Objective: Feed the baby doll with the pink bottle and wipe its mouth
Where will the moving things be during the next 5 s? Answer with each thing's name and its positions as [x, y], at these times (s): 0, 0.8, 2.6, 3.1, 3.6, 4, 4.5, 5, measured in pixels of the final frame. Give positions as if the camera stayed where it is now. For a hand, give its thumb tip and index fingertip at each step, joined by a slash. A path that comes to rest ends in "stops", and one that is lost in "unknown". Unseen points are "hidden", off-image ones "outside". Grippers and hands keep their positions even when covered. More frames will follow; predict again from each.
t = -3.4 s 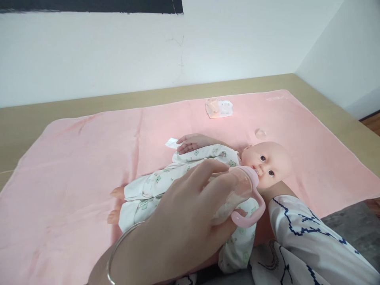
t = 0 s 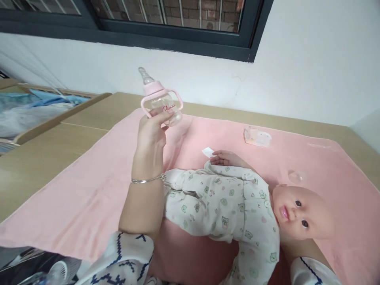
pink baby bottle: [160, 101] [188, 133] [191, 142] stops
baby doll in printed pajamas: [232, 204] [231, 205] [229, 204] [222, 200] [226, 184] [227, 183] [220, 191] [218, 194]
small white wipe: [208, 152] [208, 152] hidden [218, 137] [279, 202] [280, 201] [279, 204] [280, 208]
left hand: [171, 105]/[172, 103] [192, 128]/[191, 128] unknown
right hand: [272, 211]/[262, 200] [247, 193]/[239, 177] [227, 194]/[220, 180] [231, 187]/[235, 189] [217, 156]/[214, 156] [217, 154]/[212, 154] [290, 203]/[283, 180] [272, 205]/[264, 185]

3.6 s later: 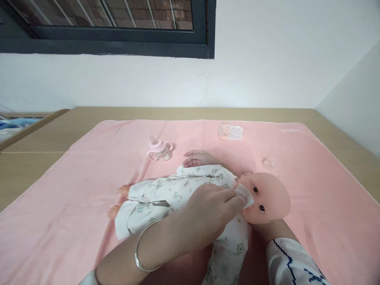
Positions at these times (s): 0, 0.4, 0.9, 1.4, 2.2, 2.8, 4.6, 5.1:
baby doll in printed pajamas: [202, 186] [201, 186] [197, 195] [199, 197] [200, 195] hidden hidden [201, 205]
small white wipe: [245, 195] [246, 193] [246, 196] [248, 200] [252, 205] [171, 153] [172, 161] [172, 161]
left hand: [223, 204]/[240, 208] [223, 203]/[244, 204] [236, 213]/[244, 209] [236, 218]/[245, 214] [236, 224]/[244, 229] [171, 156]/[167, 159] unknown
right hand: [188, 160]/[187, 160] [187, 157]/[184, 158] [263, 192]/[255, 171] [251, 197]/[242, 179] [219, 203]/[214, 189] unknown

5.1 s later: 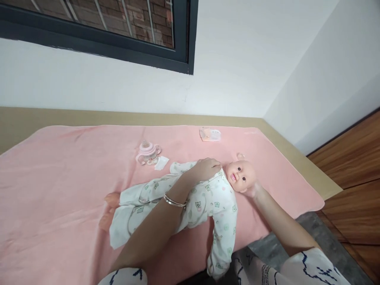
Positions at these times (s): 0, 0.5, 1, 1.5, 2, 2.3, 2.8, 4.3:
pink baby bottle: [148, 154] [148, 154] [148, 154] [148, 154] [144, 156] [154, 151] [224, 151] [227, 149]
left hand: [223, 173]/[222, 168] [217, 178]/[217, 170] [212, 185]/[212, 175] [207, 188]/[205, 177] [214, 199]/[212, 186] [216, 205]/[213, 193] [222, 220]/[222, 204] [218, 184]/[218, 172]
right hand: [239, 162]/[229, 167] [246, 174]/[236, 170] [250, 148]/[250, 145] [191, 132]/[186, 125] [147, 153]/[139, 149] [161, 150]/[157, 147] [226, 150]/[224, 147] [250, 174]/[244, 172]

